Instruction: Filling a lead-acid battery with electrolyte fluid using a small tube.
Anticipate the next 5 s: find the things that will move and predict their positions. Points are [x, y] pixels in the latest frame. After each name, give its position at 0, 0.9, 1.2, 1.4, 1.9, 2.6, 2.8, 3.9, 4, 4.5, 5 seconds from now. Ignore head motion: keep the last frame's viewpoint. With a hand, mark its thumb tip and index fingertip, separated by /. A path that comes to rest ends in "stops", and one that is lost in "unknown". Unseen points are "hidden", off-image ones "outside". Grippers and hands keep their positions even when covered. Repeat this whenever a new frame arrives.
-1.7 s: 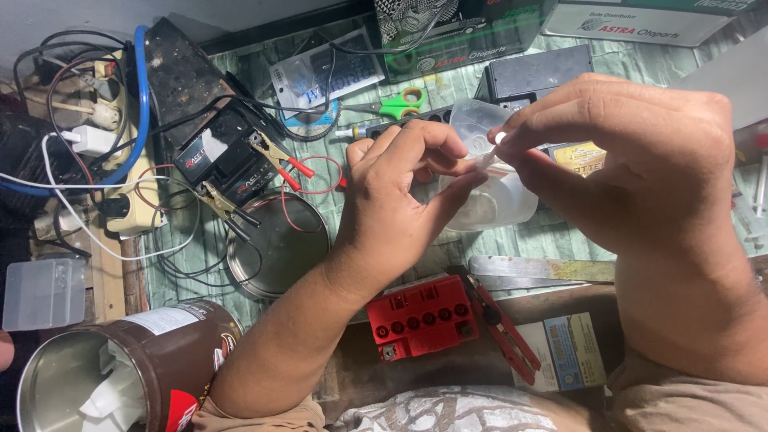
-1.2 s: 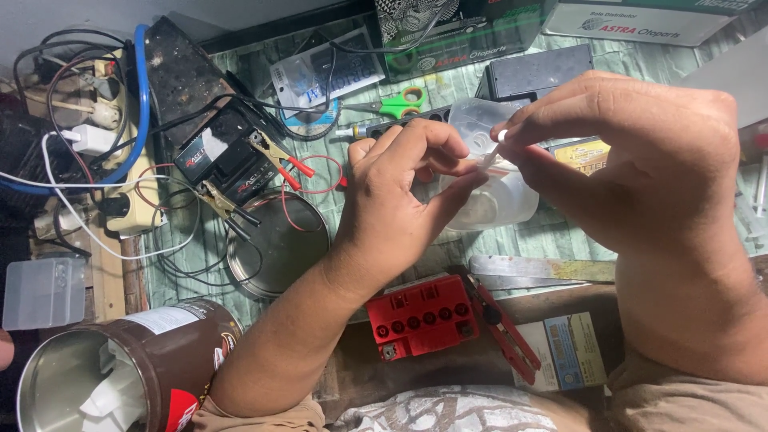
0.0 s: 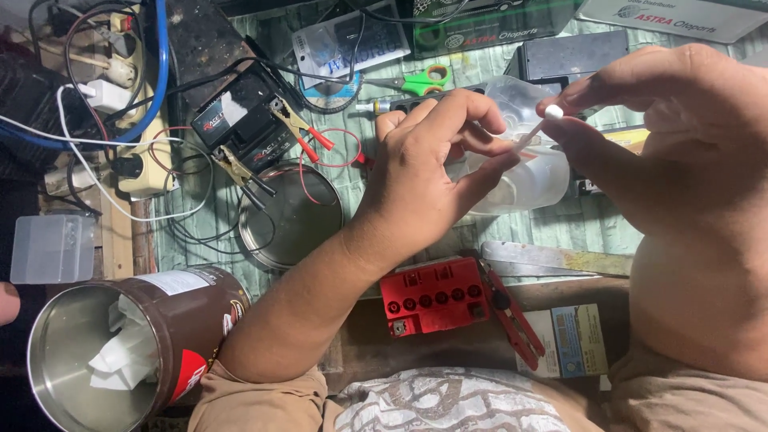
left hand: [525, 160]/[495, 137] [524, 164]/[496, 137] [525, 163]/[495, 138] [524, 164]/[495, 137] [525, 164]/[496, 136] [526, 171]/[494, 141] [526, 172]/[495, 144] [524, 173]/[495, 147] [525, 177]/[495, 147] stops
right hand: [538, 118]/[585, 92] [540, 112]/[594, 87] [543, 112]/[599, 91] [546, 113]/[601, 93] [544, 112]/[600, 90] [550, 117]/[585, 87] [545, 140]/[581, 81] [540, 112]/[604, 61] [540, 111]/[605, 59] [544, 111]/[615, 57] [549, 109]/[623, 58]

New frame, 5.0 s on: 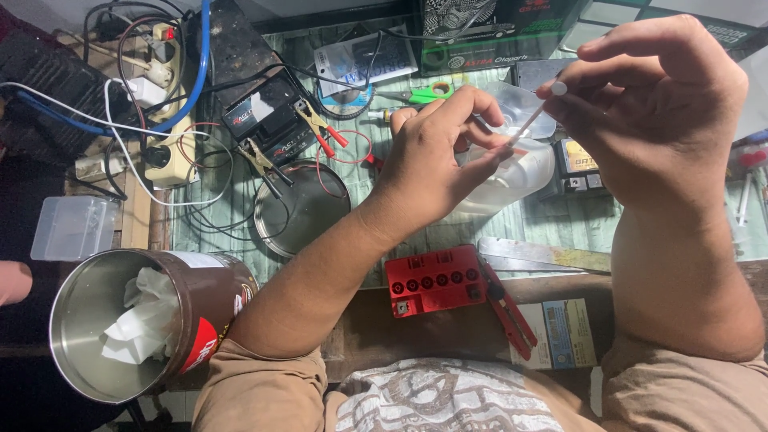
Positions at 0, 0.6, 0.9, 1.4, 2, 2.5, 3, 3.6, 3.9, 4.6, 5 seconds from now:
thin clear plastic syringe with white plunger: [517, 137] [519, 136] [519, 137] [521, 137] [521, 118] [536, 131] [597, 195] [411, 252] [407, 256] [399, 264] [399, 264]
left hand: [520, 151]/[495, 134] [521, 153]/[494, 135] [520, 152]/[495, 135] [517, 152]/[495, 137] [517, 150]/[498, 123] [519, 152]/[500, 132] [418, 184]/[421, 175] [397, 289]/[400, 256] [399, 286]/[399, 257] [392, 287]/[395, 263] [392, 284]/[395, 265]
right hand: [538, 98]/[594, 55] [545, 95]/[600, 60] [546, 94]/[603, 63] [555, 90]/[612, 65] [523, 142]/[563, 52] [544, 116]/[572, 98] [652, 175]/[647, 178] [416, 273]/[430, 219] [410, 278]/[425, 224] [411, 288]/[409, 238] [401, 297]/[398, 237]

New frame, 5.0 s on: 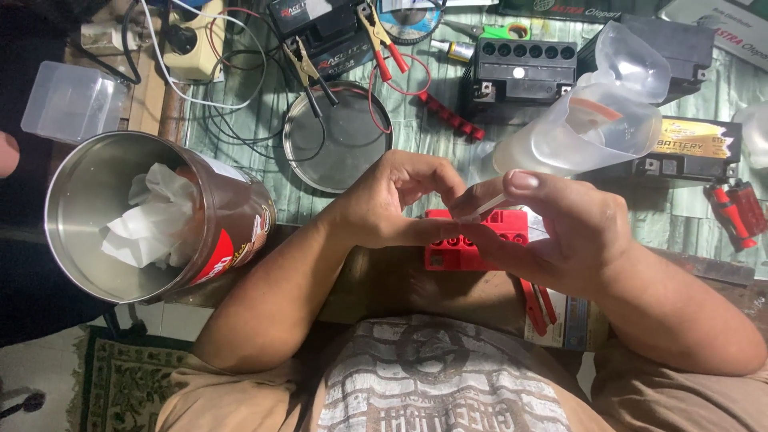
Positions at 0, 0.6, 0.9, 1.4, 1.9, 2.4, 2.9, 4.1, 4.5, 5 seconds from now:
thin clear plastic syringe with white plunger: [480, 211] [471, 202] [471, 202] [469, 209] [471, 207] [468, 215] [466, 218] stops
left hand: [462, 233]/[468, 213] [465, 228]/[469, 214] [471, 232]/[473, 217] [455, 222]/[462, 208] [452, 221]/[462, 208] [452, 234]/[461, 218] stops
right hand: [468, 249]/[514, 175] [468, 237]/[494, 160] [469, 235]/[493, 157] [466, 236]/[491, 164] [461, 239]/[491, 169] [466, 235]/[508, 173] [464, 236]/[502, 181] [461, 237]/[497, 195] [460, 238]/[490, 198] [462, 238]/[487, 199]

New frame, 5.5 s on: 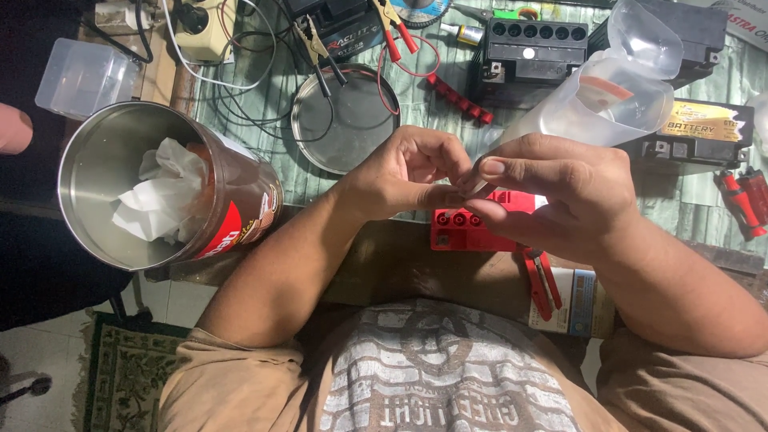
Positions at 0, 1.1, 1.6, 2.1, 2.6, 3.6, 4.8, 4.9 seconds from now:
thin clear plastic syringe with white plunger: [472, 191] [470, 191] [468, 190] [466, 191] [465, 190] [462, 191] [727, 64] [701, 65]
left hand: [463, 199]/[465, 187] [461, 200]/[465, 186] [462, 200]/[465, 185] [460, 199]/[467, 185] [460, 199]/[468, 185] [460, 200]/[463, 187] [574, 82]/[577, 68] [627, 59]/[630, 43]
right hand: [471, 210]/[495, 168] [469, 208]/[489, 175] [467, 203]/[485, 172] [467, 203]/[483, 176] [466, 207]/[479, 180] [467, 208]/[472, 188] outside outside/[754, 28]

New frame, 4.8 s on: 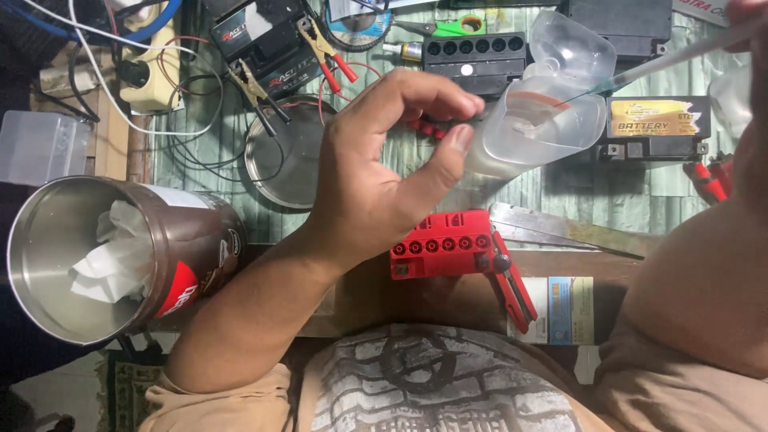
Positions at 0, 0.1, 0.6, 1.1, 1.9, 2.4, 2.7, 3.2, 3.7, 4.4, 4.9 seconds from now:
thin clear plastic syringe with white plunger: [660, 64] [634, 68] [592, 66] [587, 53] [593, 64] [597, 65] [595, 68] [594, 70] [591, 71] [587, 72] [584, 70]
left hand: [465, 131]/[466, 116] [515, 101]/[514, 86] [609, 74]/[593, 23] [594, 72]/[589, 32] [594, 76]/[571, 61] [590, 79]/[569, 63] [589, 83]/[567, 69] [586, 88]/[566, 69] [586, 91]/[563, 72] [591, 92]/[567, 69] [592, 87]/[578, 50]
right hand: [767, 25]/[725, 18] [707, 25]/[681, 25] [601, 54]/[629, 40] [582, 49]/[601, 43] [588, 63]/[623, 47] [597, 63]/[634, 43] [597, 63]/[632, 44] [598, 66]/[638, 46] [594, 66]/[644, 40] [590, 73]/[639, 14] [584, 69]/[645, 10]

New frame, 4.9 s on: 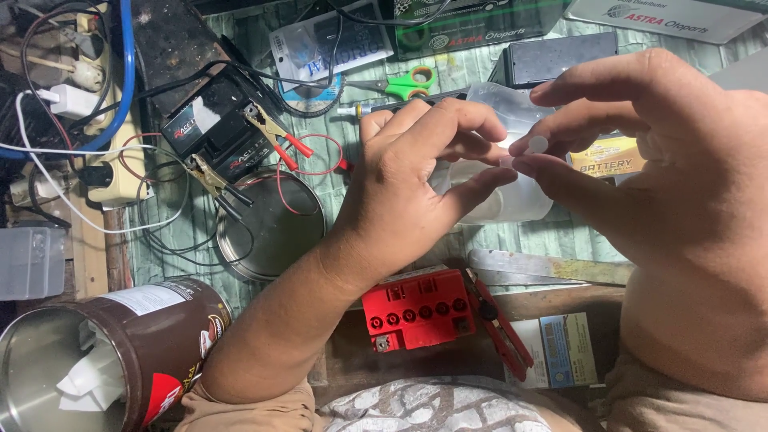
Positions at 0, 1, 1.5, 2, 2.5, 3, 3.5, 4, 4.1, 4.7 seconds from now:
thin clear plastic syringe with white plunger: [508, 160] [510, 158] [512, 158] [512, 160] [514, 160] [518, 158] [520, 158] [523, 155] [522, 157] [545, 173]
left hand: [520, 173]/[498, 141] [516, 175]/[494, 147] [515, 172]/[494, 151] [516, 177]/[494, 151] [512, 180]/[493, 145] [516, 173]/[496, 146] [517, 173]/[494, 146] [519, 172]/[494, 147] [519, 171]/[498, 148] [528, 207]/[510, 188]
right hand: [508, 157]/[555, 101] [514, 151]/[585, 80] [523, 149]/[602, 75] [527, 149]/[604, 71] [533, 150]/[606, 65] [530, 140]/[583, 118] [544, 136]/[573, 121] [545, 138]/[607, 96] [549, 152]/[600, 97] [548, 169]/[558, 134]

